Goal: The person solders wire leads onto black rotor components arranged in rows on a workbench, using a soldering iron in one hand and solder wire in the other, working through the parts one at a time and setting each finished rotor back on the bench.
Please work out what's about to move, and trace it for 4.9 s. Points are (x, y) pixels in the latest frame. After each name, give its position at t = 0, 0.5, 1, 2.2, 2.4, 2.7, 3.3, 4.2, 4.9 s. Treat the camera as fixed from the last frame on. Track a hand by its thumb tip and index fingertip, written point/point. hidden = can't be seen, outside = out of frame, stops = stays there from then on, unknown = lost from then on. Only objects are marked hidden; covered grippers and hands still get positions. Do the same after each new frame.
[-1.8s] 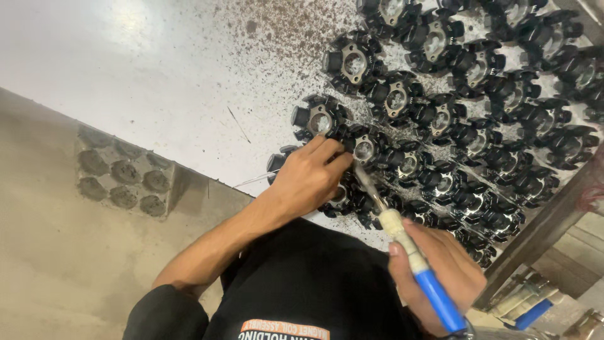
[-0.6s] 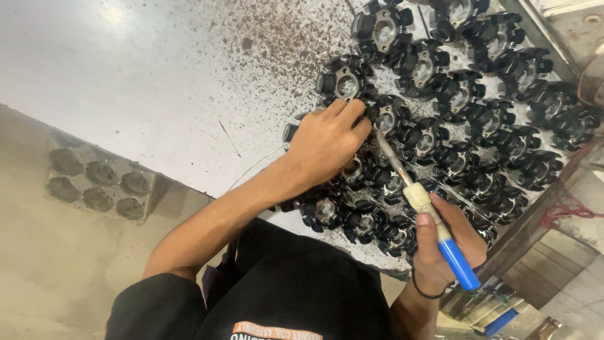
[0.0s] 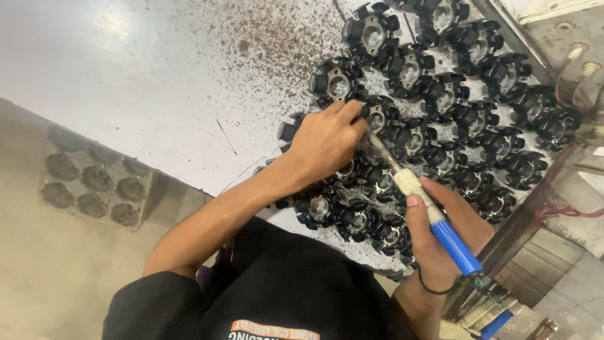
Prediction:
soldering iron with blue and cream handle: (417, 194) (434, 195) (463, 147) (480, 127) (494, 132) (500, 104) (507, 74) (534, 81) outside
length of thin solder wire: (276, 151) (264, 113) (246, 55) (303, 87) (296, 93) outside (328, 42) hidden hidden
left hand: (349, 138)/(354, 131) (309, 101)/(324, 101) outside (385, 81)/(392, 76) (394, 55)/(393, 52) outside (413, 20)/(414, 17) outside (474, 23)/(496, 19)
right hand: (415, 194)/(430, 182) (438, 198)/(445, 185) (474, 159)/(477, 141) (490, 125)/(490, 113) (514, 137)/(510, 124) (515, 116)/(513, 101) (523, 77)/(521, 66) (562, 86)/(557, 83) outside

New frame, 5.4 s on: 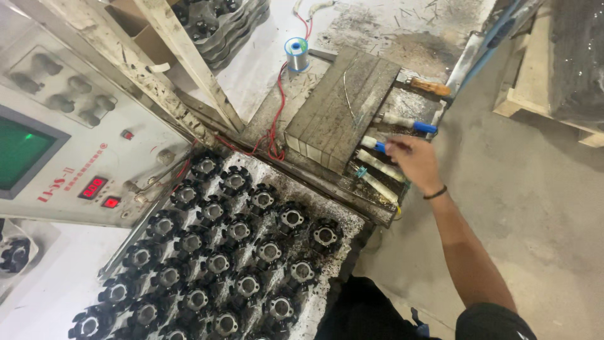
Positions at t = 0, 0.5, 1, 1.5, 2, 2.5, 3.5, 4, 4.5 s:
soldering iron with teal collar and yellow cord: (366, 176) (365, 174) (384, 244) (228, 307) outside outside outside outside outside
length of thin solder wire: hidden hidden (307, 324) (239, 311) outside outside outside outside outside
left hand: (252, 320)/(258, 317) (295, 336)/(300, 337) (322, 318)/(325, 316) (240, 328)/(242, 318) outside outside outside outside outside
right hand: (393, 146)/(391, 141) (367, 187)/(374, 175) (387, 253)/(392, 241) outside/(275, 332) outside outside outside outside outside

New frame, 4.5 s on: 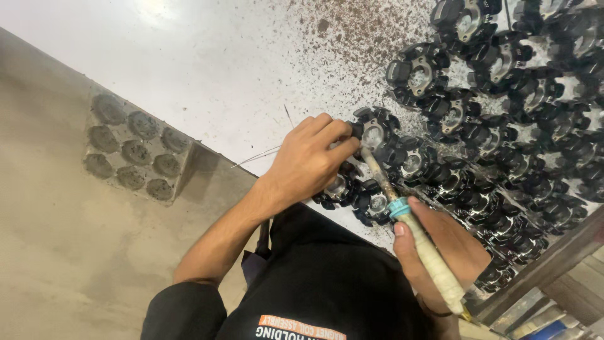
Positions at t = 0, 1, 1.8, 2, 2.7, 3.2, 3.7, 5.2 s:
soldering iron with teal collar and yellow cord: (403, 213) (462, 160) (467, 153) (477, 141) (479, 144) (470, 144) (526, 129) (520, 81)
length of thin solder wire: (272, 150) (293, 100) (298, 103) (301, 102) (299, 101) (303, 101) (221, 107) (315, 69)
left hand: (339, 158)/(354, 144) (381, 88)/(391, 75) (390, 91)/(396, 79) (392, 93)/(400, 79) (388, 86)/(398, 75) (383, 92)/(398, 80) outside (430, 30)/(438, 23)
right hand: (399, 224)/(412, 201) (466, 170)/(479, 148) (469, 161)/(483, 139) (484, 149)/(492, 132) (481, 151)/(492, 134) (468, 149)/(482, 130) (535, 137)/(544, 111) (523, 84)/(544, 60)

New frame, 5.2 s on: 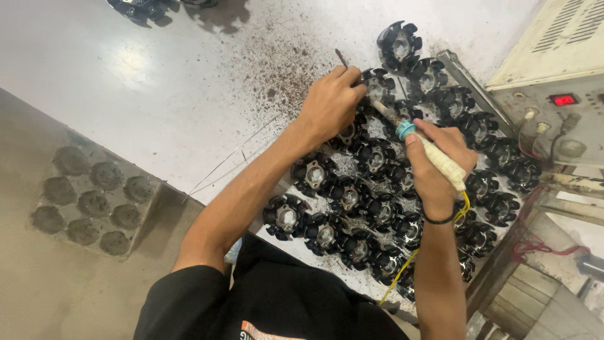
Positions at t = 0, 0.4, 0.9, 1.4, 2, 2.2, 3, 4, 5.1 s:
soldering iron with teal collar and yellow cord: (411, 133) (429, 138) (450, 89) (443, 80) (457, 76) (508, 162) outside outside hidden
soldering iron with cream handle and green cord: hidden hidden hidden hidden hidden hidden outside outside (338, 258)
length of thin solder wire: (269, 125) (264, 117) (290, 91) (293, 95) (291, 98) (280, 96) hidden (379, 326) (213, 220)
left hand: (352, 99)/(356, 95) (353, 69)/(358, 71) (388, 34)/(396, 32) (379, 46)/(385, 43) (383, 37)/(379, 36) (365, 24)/(366, 21) (374, 122)/(376, 117) (381, 330)/(382, 334) (267, 227)/(278, 215)
right hand: (412, 136)/(421, 119) (432, 140)/(438, 124) (453, 94)/(456, 79) (448, 86)/(451, 74) (470, 80)/(470, 70) (508, 174)/(517, 164) outside outside (346, 268)/(340, 251)

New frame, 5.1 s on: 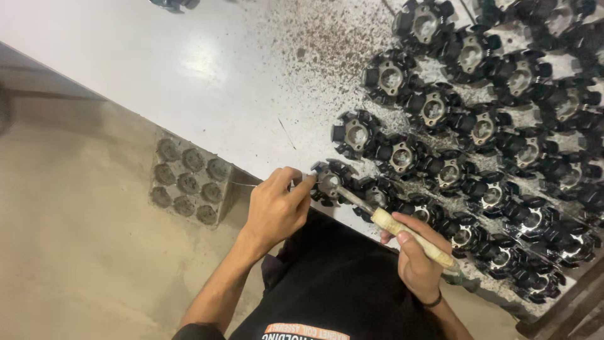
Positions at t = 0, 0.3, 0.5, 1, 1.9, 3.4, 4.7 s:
soldering iron with cream handle and green cord: (389, 223) (378, 224) (375, 225) (374, 223) (381, 220) (403, 177) (406, 176)
length of thin solder wire: (251, 185) (246, 194) (310, 182) (313, 181) (316, 181) (342, 131) (342, 129)
left hand: (306, 191)/(314, 177) (308, 197)/(314, 185) (313, 198)/(316, 187) (309, 200)/(316, 184) (307, 198)/(315, 183) (335, 153)/(342, 135) (334, 147)/(342, 133)
right hand: (402, 235)/(394, 217) (390, 234)/(383, 217) (386, 238)/(381, 219) (389, 239)/(380, 216) (393, 241)/(383, 217) (423, 192)/(412, 172) (421, 192)/(410, 172)

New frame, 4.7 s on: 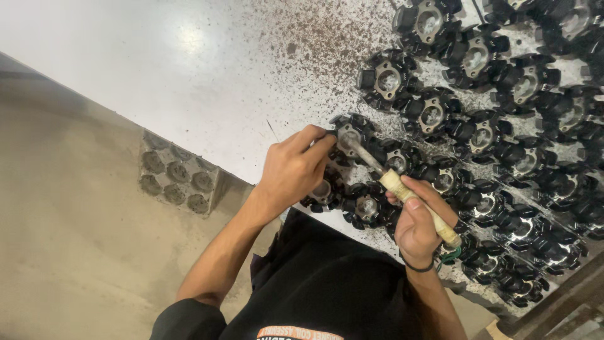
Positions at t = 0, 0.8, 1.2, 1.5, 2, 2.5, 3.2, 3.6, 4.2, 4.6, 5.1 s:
soldering iron with cream handle and green cord: (397, 187) (431, 137) (431, 131) (433, 133) (438, 129) (461, 135) (466, 75) (464, 77) (466, 73) (531, 70) outside
length of thin solder wire: (332, 134) hidden hidden hidden hidden hidden hidden hidden hidden hidden (288, 159)
left hand: (324, 152)/(332, 139) (358, 86)/(372, 74) (357, 90)/(367, 81) (360, 85)/(369, 77) (358, 88)/(367, 81) (362, 85)/(369, 78) (390, 22)/(401, 17) (394, 13)/(400, 16) (397, 15)/(406, 13) (404, 5)/(402, 10) outside
right hand: (412, 202)/(402, 180) (446, 149)/(441, 130) (445, 143)/(438, 125) (447, 143)/(440, 124) (450, 144)/(444, 123) (489, 145)/(480, 121) (482, 86)/(476, 68) (480, 87)/(473, 69) (486, 83)/(479, 66) (551, 84)/(547, 60) (527, 2)/outside

